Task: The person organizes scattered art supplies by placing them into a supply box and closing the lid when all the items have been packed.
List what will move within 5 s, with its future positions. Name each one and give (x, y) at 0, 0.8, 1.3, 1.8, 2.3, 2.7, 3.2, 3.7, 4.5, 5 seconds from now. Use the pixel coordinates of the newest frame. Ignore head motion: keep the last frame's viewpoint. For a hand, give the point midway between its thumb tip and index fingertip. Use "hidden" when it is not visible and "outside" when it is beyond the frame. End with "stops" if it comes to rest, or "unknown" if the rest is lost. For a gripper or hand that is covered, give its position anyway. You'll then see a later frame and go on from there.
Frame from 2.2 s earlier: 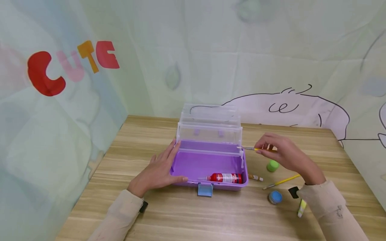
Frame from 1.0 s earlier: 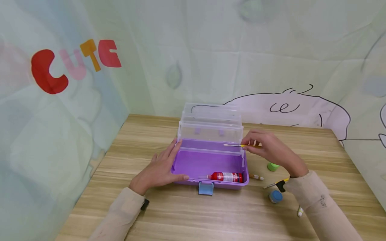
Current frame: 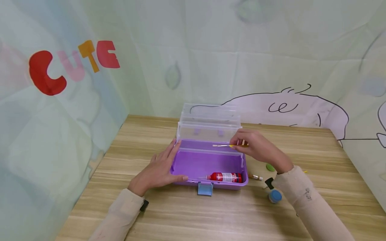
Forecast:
paintbrush with yellow-orange handle: (239, 146) (233, 146) (229, 145) (226, 144) (221, 143) (216, 144) (212, 146) (213, 146) (222, 148) (216, 147)
right hand: (224, 147) (218, 146) (214, 145) (210, 145) (205, 144) (200, 144) (196, 146) (196, 146) (207, 148) (201, 148)

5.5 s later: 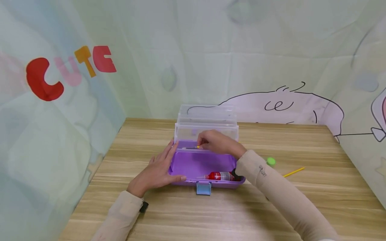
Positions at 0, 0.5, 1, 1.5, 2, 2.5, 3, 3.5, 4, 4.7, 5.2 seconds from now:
paintbrush with bright yellow handle: (287, 175) (287, 175) (287, 175) (287, 175) (287, 175) (287, 175) (287, 175) (287, 175) (287, 175) (287, 175) (279, 178)
right hand: (192, 147) (189, 145) (190, 146) (195, 145) (206, 141) (218, 140) (236, 140) (249, 151) (259, 164) (267, 172) (267, 174)

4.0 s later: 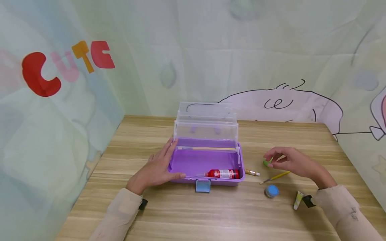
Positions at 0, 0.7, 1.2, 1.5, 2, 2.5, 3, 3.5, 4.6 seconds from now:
paintbrush with bright yellow handle: (281, 175) (281, 175) (280, 176) (280, 176) (280, 174) (278, 174) (280, 171) (282, 168) (278, 151)
right hand: (258, 162) (266, 170) (266, 172) (266, 172) (265, 175) (265, 175) (266, 172) (267, 171) (260, 152)

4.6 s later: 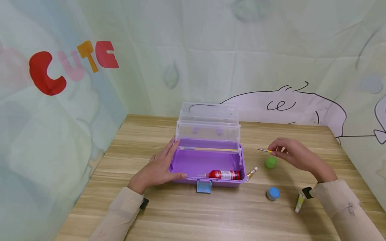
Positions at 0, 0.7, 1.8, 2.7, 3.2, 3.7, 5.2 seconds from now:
paintbrush with bright yellow handle: (279, 153) (265, 142) (247, 136) (231, 134) (221, 133) (214, 135) (203, 140)
right hand: (261, 153) (248, 142) (233, 137) (217, 135) (208, 134) (200, 135) (191, 141)

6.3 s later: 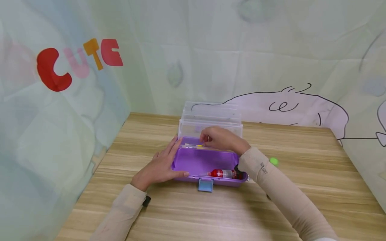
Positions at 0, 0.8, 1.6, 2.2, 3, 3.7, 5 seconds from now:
right hand: (195, 144) (198, 144) (212, 141) (225, 138) (244, 146) (251, 154) (248, 165)

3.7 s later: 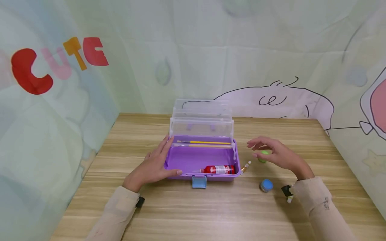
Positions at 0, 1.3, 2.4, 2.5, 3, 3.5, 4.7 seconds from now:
right hand: (242, 149) (240, 160) (238, 164) (238, 165) (237, 164) stops

